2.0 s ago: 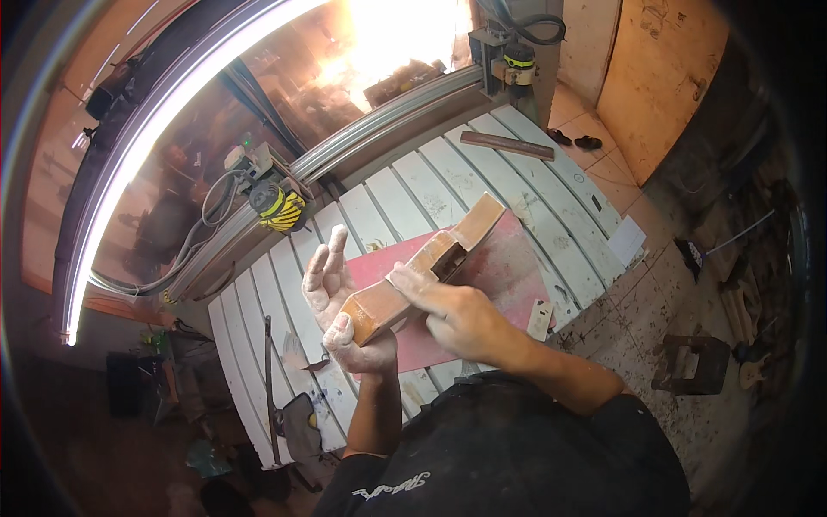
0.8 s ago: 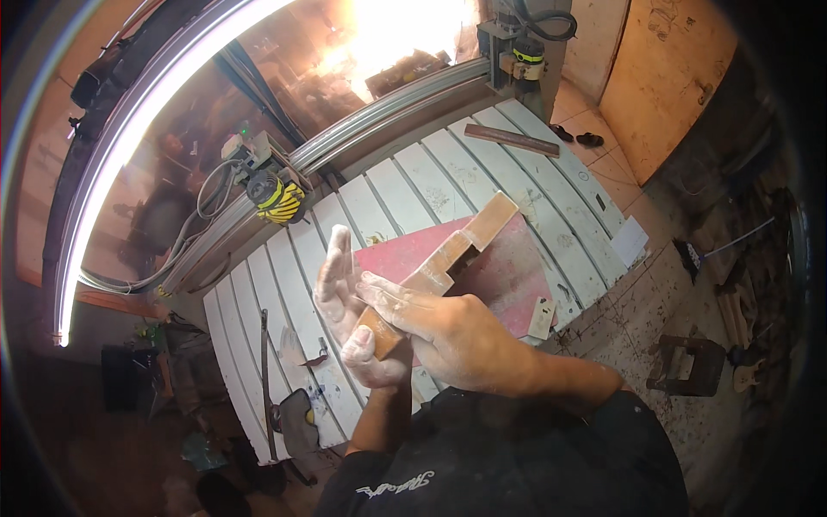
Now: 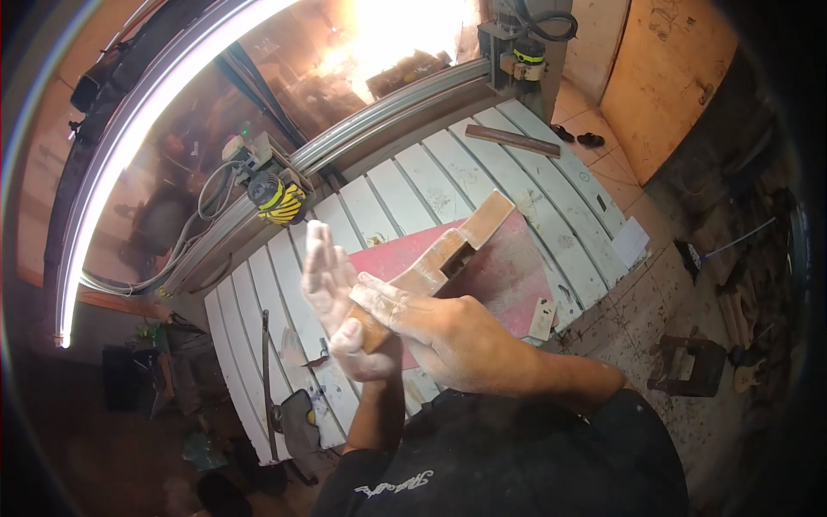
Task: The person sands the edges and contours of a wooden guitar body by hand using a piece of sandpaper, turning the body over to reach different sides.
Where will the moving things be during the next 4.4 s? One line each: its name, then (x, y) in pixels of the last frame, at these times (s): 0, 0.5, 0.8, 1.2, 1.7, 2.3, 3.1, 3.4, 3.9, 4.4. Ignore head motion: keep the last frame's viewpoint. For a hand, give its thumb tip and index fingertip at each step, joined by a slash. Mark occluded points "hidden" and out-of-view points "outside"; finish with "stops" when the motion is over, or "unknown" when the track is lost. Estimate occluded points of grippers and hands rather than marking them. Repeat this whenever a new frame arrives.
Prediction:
wooden guitar body: (433, 271) (428, 274) (431, 273) (427, 272) (427, 270) (425, 266) (423, 271) (420, 269) (404, 274) (402, 271)
small piece of sandpaper: (360, 286) (356, 286) (360, 286) (370, 306) (413, 266) (431, 271) (437, 239) (460, 214) (426, 241) (431, 237)
left hand: (351, 329)/(293, 241) (359, 326)/(301, 236) (372, 334)/(316, 240) (358, 328)/(303, 237) (350, 322)/(350, 278) (354, 304)/(356, 266) (348, 300)/(351, 265) (333, 296)/(338, 264) (336, 312)/(335, 279) (343, 321)/(336, 286)
right hand: (414, 346)/(371, 301) (419, 340)/(371, 298) (421, 344)/(373, 300) (423, 353)/(377, 310) (455, 306)/(422, 272) (466, 294)/(431, 261) (472, 254)/(445, 224) (489, 244)/(457, 208) (464, 262)/(431, 233) (462, 262)/(434, 228)

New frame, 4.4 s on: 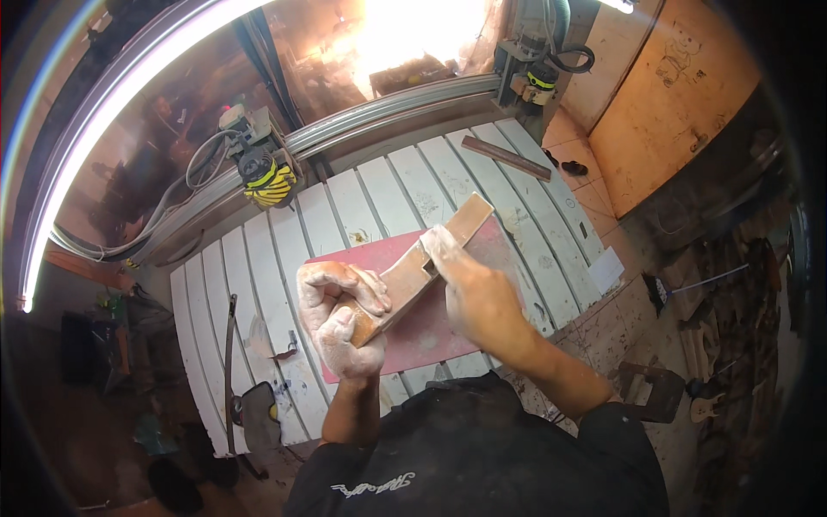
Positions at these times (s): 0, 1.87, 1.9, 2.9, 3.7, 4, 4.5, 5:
wooden guitar body: (417, 271) (420, 271) (420, 272) (415, 271) (412, 267) (413, 264) (416, 297) (385, 300)
small piece of sandpaper: (432, 240) (442, 220) (442, 218) (428, 224) (427, 220) (430, 209) (448, 245) (452, 277)
left hand: (348, 317)/(344, 278) (369, 326)/(365, 285) (367, 327)/(363, 285) (367, 317)/(366, 275) (357, 311)/(355, 267) (346, 302)/(343, 257) (297, 306)/(315, 268) (326, 254)/(326, 233)
right hand: (460, 269)/(436, 232) (459, 263)/(439, 232) (462, 258)/(441, 227) (451, 266)/(425, 230) (450, 255)/(425, 221) (454, 231)/(424, 199) (482, 281)/(449, 242) (483, 306)/(447, 276)

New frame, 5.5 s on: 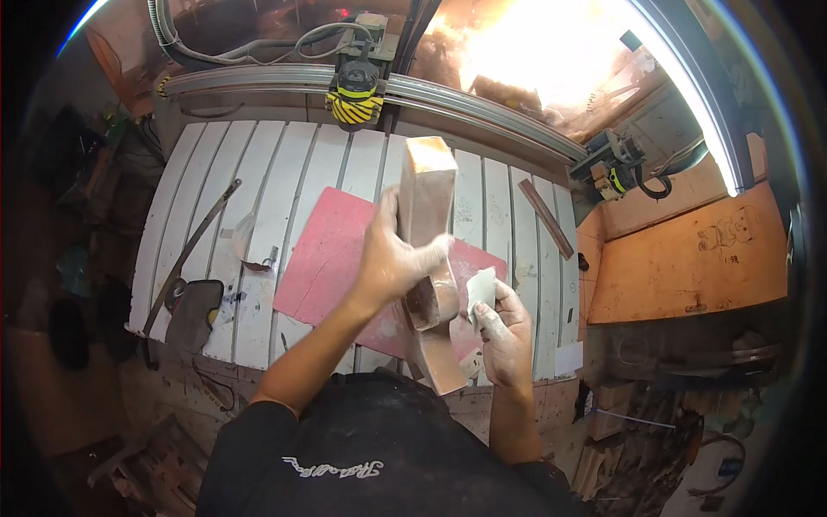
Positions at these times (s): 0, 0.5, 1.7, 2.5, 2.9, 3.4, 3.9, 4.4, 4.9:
wooden guitar body: (429, 269) (429, 270) (422, 279) (420, 283) (422, 278) (428, 276) stops
small piece of sandpaper: (481, 290) (495, 326) (463, 283) (462, 282) (467, 303) (463, 293) (464, 283) (470, 269) (471, 272)
left hand: (448, 239)/(418, 187) (444, 254)/(406, 190) (458, 192)/(435, 164) (462, 190)/(437, 163) (464, 192)/(440, 165) (465, 193)/(443, 165) (465, 190)/(445, 163) stops
right hand: (478, 304)/(478, 276) (499, 318)/(498, 311) (444, 280)/(465, 284) (441, 281)/(463, 282) (444, 292)/(468, 296) (446, 290)/(469, 295) (444, 285)/(466, 290) (448, 278)/(468, 282) (449, 274)/(465, 274)

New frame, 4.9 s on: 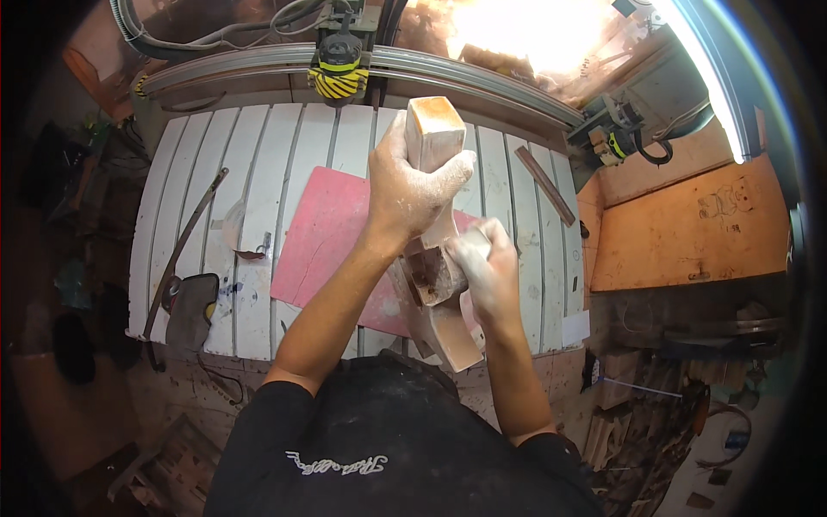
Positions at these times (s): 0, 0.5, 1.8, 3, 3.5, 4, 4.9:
wooden guitar body: (430, 248) (430, 248) (434, 249) (431, 248) (412, 249) (413, 252) (432, 249)
small piece of sandpaper: (473, 243) (474, 252) (481, 256) (492, 291) (483, 293) (447, 257) (471, 258)
left hand: (465, 155)/(442, 127) (464, 157)/(440, 128) (470, 159)/(444, 132) (462, 209)/(391, 146) (423, 171)/(386, 134) (432, 139)/(410, 134) (480, 138)/(446, 127)
right hand: (450, 246)/(466, 245) (450, 244)/(464, 244) (458, 250)/(468, 251) (472, 293)/(483, 293) (469, 288)/(474, 286) (429, 249)/(441, 246) (449, 250)/(468, 257)

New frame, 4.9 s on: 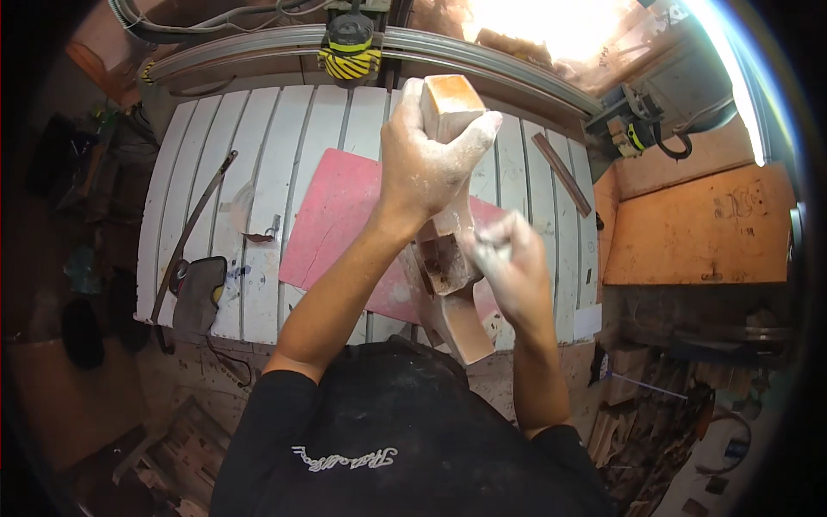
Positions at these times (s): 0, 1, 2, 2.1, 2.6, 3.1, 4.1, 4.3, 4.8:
wooden guitar body: (443, 235) (444, 232) (447, 229) (443, 228) (419, 231) (406, 236) (471, 232) (503, 260) (556, 289)
small piece of sandpaper: (485, 246) (490, 275) (472, 234) (471, 283) (476, 317) (453, 342) (527, 300) (543, 289) (528, 298)
left hand: (495, 119)/(460, 107) (492, 115)/(459, 106) (480, 115)/(446, 94) (472, 118)/(432, 93) (455, 265)/(390, 163) (354, 116)/(317, 80) (364, 121)/(338, 100) (434, 230)/(423, 211) (508, 335)/(478, 285)
right hand: (462, 236)/(481, 244) (461, 255)/(488, 262) (451, 243)/(475, 247) (450, 276)/(472, 276) (454, 318)/(467, 314) (430, 359)/(437, 338) (556, 327)/(579, 305) (535, 301)/(547, 275) (511, 315)/(527, 284)

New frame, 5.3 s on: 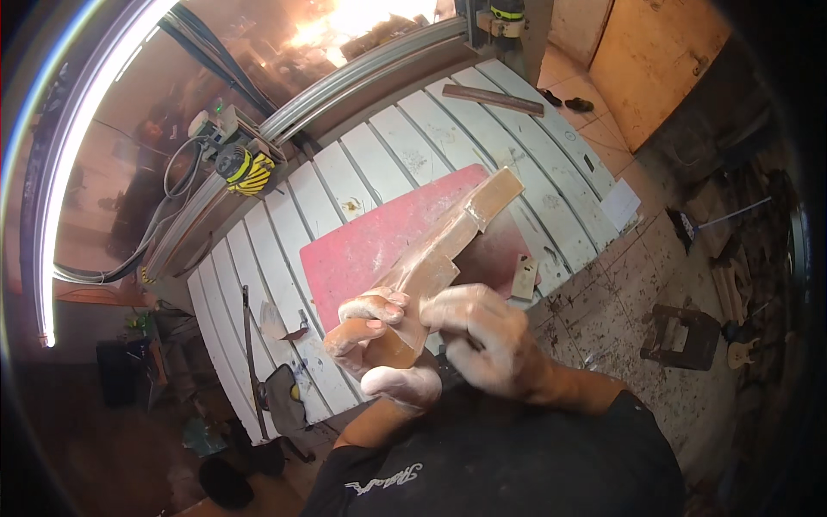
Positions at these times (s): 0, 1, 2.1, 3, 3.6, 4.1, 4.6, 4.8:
wooden guitar body: (435, 258) (437, 270) (415, 264) stops
small piece of sandpaper: (446, 333) (443, 343) hidden hidden (430, 296) (420, 314) (410, 333) (407, 333)
left hand: (365, 399)/(368, 321) (358, 445)/(365, 330) (327, 375)/(351, 295) (360, 332)/(348, 303) (356, 346)/(350, 306) (383, 339)/(362, 313) (380, 367)/(366, 320) (377, 371)/(366, 321)
right hand: (456, 328)/(435, 311) (453, 348)/(431, 335) (441, 321)/(417, 303) (438, 334)/(412, 315) (437, 320)/(415, 304) (447, 324)/(414, 303) (446, 322)/(406, 298) (447, 320)/(402, 300)

